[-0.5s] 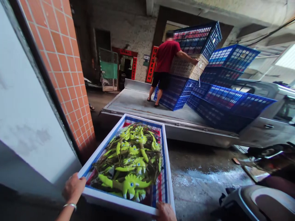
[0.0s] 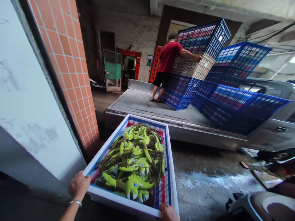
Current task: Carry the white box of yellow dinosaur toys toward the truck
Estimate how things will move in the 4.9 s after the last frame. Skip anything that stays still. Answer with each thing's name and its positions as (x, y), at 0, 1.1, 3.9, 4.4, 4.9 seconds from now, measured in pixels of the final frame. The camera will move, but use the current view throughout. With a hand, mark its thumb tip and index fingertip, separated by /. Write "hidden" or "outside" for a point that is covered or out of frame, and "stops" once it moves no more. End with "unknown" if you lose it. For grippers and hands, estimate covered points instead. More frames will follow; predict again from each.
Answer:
white box of yellow-green dinosaur toys: (135, 162) (134, 162) (134, 151) (133, 152) (132, 159)
right hand: (161, 220)/(160, 213) (160, 219)/(159, 213) (158, 213)/(158, 212) (153, 217)/(157, 211) (158, 218)/(158, 212)

